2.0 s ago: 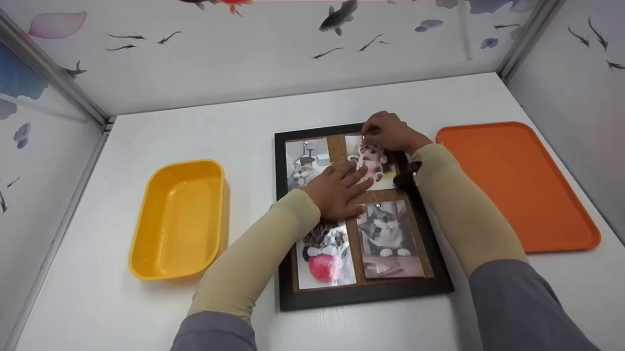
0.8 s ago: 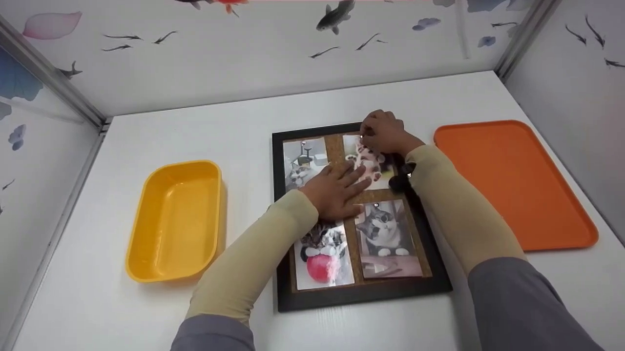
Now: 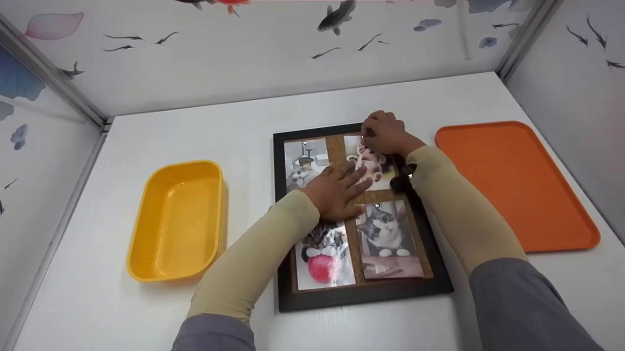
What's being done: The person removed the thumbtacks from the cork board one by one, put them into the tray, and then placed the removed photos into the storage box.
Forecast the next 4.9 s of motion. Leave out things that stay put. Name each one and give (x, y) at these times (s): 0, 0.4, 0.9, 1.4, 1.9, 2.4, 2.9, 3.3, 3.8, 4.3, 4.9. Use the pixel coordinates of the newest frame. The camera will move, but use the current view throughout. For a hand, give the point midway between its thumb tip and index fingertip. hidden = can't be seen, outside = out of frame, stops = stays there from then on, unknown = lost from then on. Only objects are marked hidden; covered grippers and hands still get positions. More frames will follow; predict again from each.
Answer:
small metal thumbtack: (362, 137) (362, 137) hidden hidden hidden hidden (366, 134) (370, 133) (378, 134) (389, 135) (408, 141)
right hand: (368, 141) (368, 142) (369, 143) (370, 143) (368, 142) (369, 141) (372, 140) (376, 137) (384, 137) (394, 140) (413, 145)

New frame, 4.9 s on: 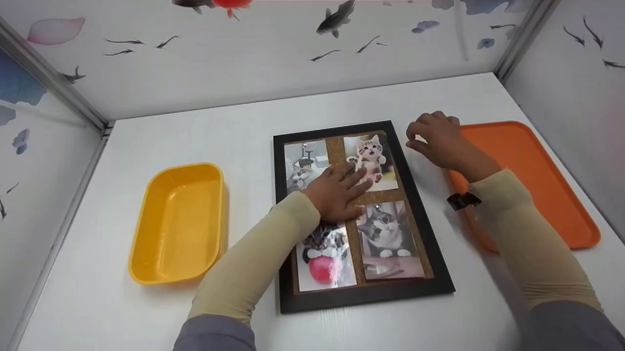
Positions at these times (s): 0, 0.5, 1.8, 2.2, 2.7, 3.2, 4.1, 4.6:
small metal thumbtack: (407, 141) (430, 146) (466, 158) (469, 159) (465, 163) stops
right hand: (413, 146) (435, 151) (469, 162) (472, 163) (468, 166) (467, 169) (467, 163) (443, 152)

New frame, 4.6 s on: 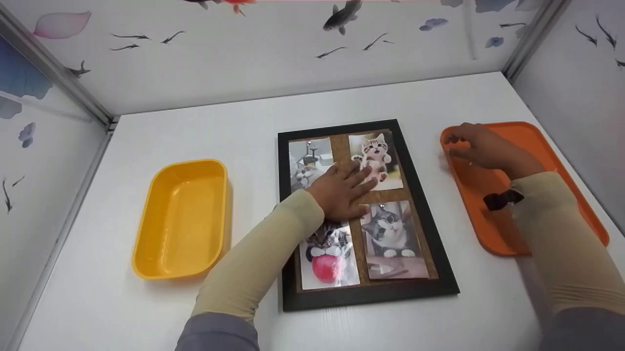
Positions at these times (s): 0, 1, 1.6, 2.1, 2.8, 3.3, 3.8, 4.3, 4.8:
right hand: (449, 152) (397, 139) (387, 139) (384, 143) (384, 142) (384, 135) (388, 135) (388, 139) (388, 142)

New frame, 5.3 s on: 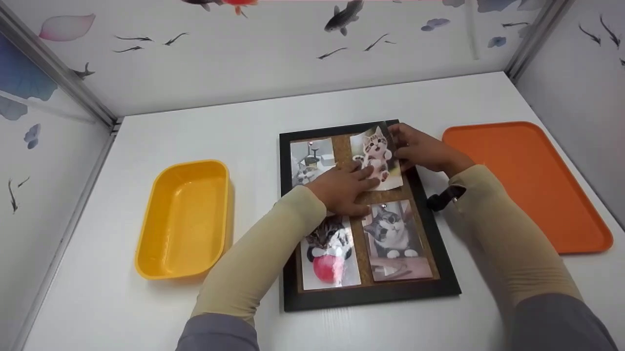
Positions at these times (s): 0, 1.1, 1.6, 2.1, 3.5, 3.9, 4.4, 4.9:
photo of a ginger kitten with raised paws: (377, 158) (378, 155) (376, 155) (379, 153) (374, 145) (370, 144) (362, 145) (356, 141)
left hand: (380, 195) (370, 186) (302, 189) (209, 206) (182, 237) stops
right hand: (390, 145) (396, 140) (395, 140) (399, 138) (393, 128) (389, 128) (381, 127) (376, 124)

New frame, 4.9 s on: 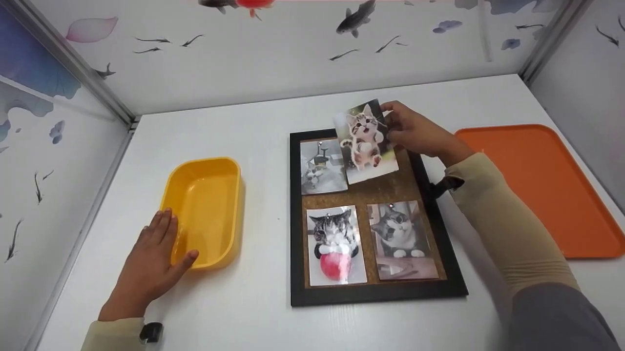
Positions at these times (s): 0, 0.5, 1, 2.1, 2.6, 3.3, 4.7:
photo of a ginger kitten with raised paws: (365, 141) (360, 139) (351, 136) (320, 149) (308, 155) (290, 157) (251, 180)
right hand: (386, 125) (380, 122) (371, 120) (340, 131) (328, 137) (311, 139) (272, 160)

